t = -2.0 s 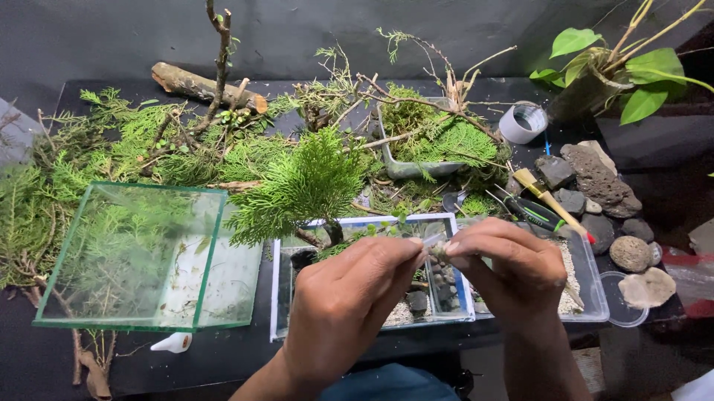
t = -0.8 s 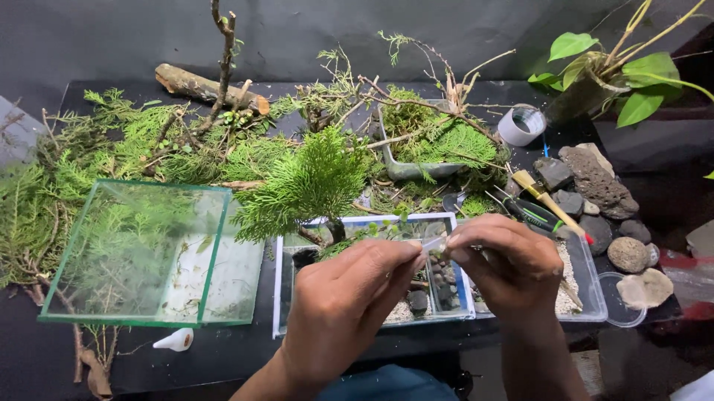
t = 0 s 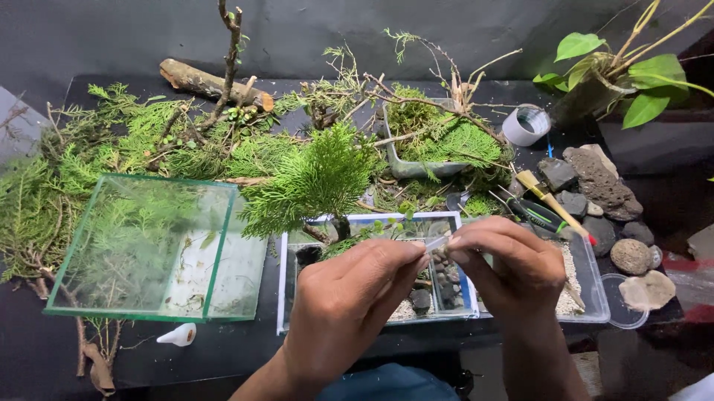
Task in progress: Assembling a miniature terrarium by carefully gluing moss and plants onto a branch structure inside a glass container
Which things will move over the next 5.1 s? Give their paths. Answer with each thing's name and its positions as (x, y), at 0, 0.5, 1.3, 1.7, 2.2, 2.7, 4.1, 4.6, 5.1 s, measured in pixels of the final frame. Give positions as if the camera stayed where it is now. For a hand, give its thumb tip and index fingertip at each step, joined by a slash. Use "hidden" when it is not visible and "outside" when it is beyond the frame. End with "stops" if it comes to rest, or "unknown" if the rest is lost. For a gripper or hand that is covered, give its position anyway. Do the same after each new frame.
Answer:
small green conifer sprig: (448, 250) (449, 248) (450, 245) (442, 252) (445, 252) (447, 252) (448, 250) (453, 252) (465, 238)
left hand: (417, 268)/(419, 256) (416, 273)/(419, 258) (419, 265)/(421, 254) (419, 263)/(420, 252) (417, 265)/(417, 253) (421, 266)/(423, 255) (422, 267)/(421, 253) (433, 274)/(429, 260) (435, 273)/(430, 263)
right hand: (452, 250)/(458, 240) (448, 246)/(451, 238) (461, 243)/(466, 237) (450, 250)/(455, 242) (452, 246)/(457, 237) (459, 249)/(467, 243) (453, 253)/(468, 247) (457, 250)/(469, 244) (467, 242)/(484, 240)

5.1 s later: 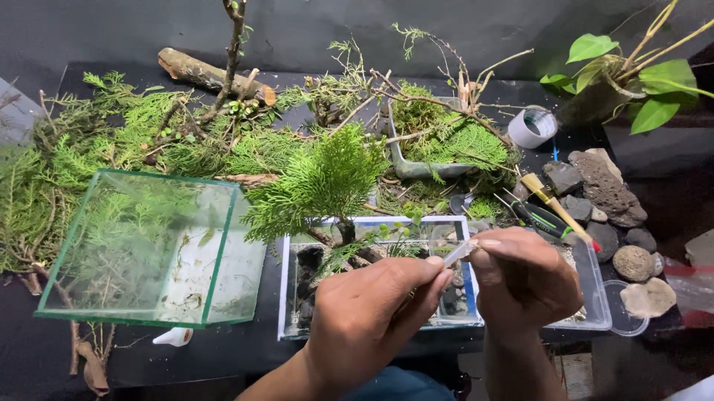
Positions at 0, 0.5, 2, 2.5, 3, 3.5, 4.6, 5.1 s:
small clear plastic glue tube: (457, 254) (451, 254) (454, 255) (447, 246) (451, 249) (452, 253) (366, 284) (462, 281)
small green conifer sprig: (473, 245) (486, 233) (471, 248) (456, 261) (464, 258) (478, 237) (525, 202) (516, 233)
left hand: (445, 284)/(440, 273) (438, 283)/(435, 269) (437, 285)/(435, 270) (434, 275)/(430, 260) (439, 277)/(435, 266) (439, 281)/(436, 273) (354, 314)/(346, 298) (443, 309)/(442, 296)
right hand: (475, 248)/(493, 248) (504, 240)/(518, 237) (474, 251)/(488, 243) (476, 264)/(480, 260) (466, 261)/(484, 258) (480, 241)/(491, 240) (554, 193)/(562, 188) (545, 229)/(552, 225)

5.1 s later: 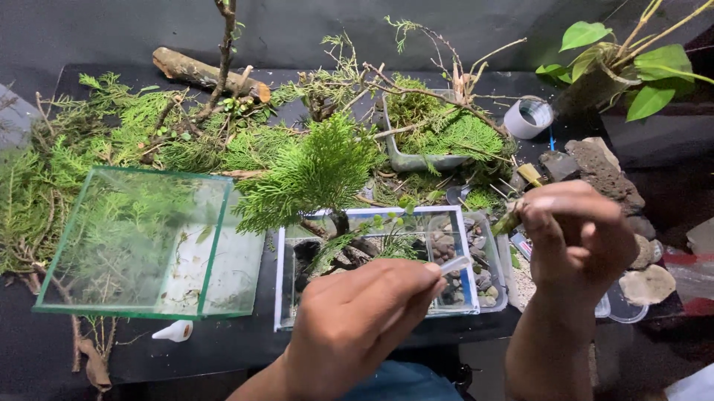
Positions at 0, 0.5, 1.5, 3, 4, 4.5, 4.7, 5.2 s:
small clear plastic glue tube: (453, 265) (468, 254) (297, 280) (283, 286) stops
small green conifer sprig: (509, 219) (479, 239) (527, 190) (465, 175) (592, 118) (451, 178) (388, 206) (354, 212)
left hand: (435, 292)/(434, 280) (448, 280)/(447, 268) (280, 308)/(267, 291) (264, 305)/(255, 291) (265, 308)/(256, 290) stops
right hand: (537, 213)/(545, 210) (484, 243)/(486, 236) (520, 193)/(558, 171) (491, 159)/(477, 161) (586, 122)/(569, 116) (443, 177)/(439, 168) (387, 209)/(380, 201) (358, 216)/(352, 208)

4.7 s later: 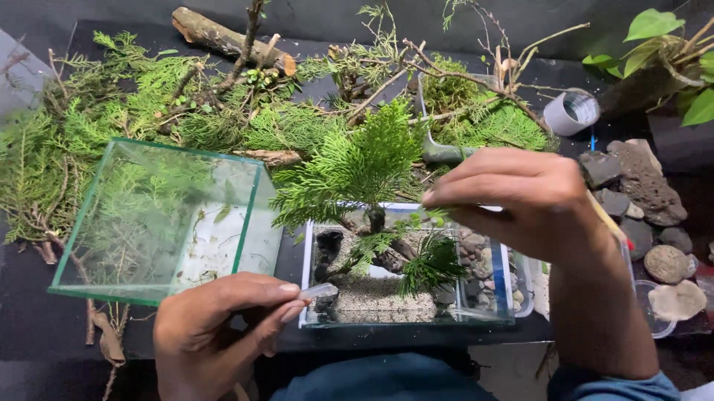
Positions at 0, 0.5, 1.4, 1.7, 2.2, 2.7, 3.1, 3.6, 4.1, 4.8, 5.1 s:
small green conifer sprig: (440, 209) (399, 212) (400, 219) (397, 213) hidden hidden hidden hidden hidden hidden hidden
right hand: (439, 212)/(431, 202) (403, 216)/(397, 207) (402, 217)/(398, 210) (399, 217)/(396, 210) (403, 221)/(386, 210) (397, 215)/(390, 206) stops

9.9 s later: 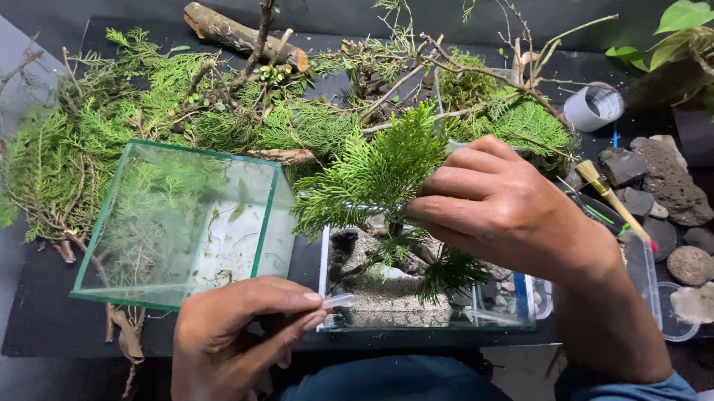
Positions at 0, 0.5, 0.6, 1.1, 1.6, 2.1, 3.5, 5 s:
right hand: (412, 220)/(416, 211) (422, 225)/(414, 212) (421, 225)/(417, 218) (421, 226)/(428, 218) (424, 217)/(417, 197) (421, 215)/(429, 204) (419, 222)/(410, 216) (412, 222)/(419, 227)

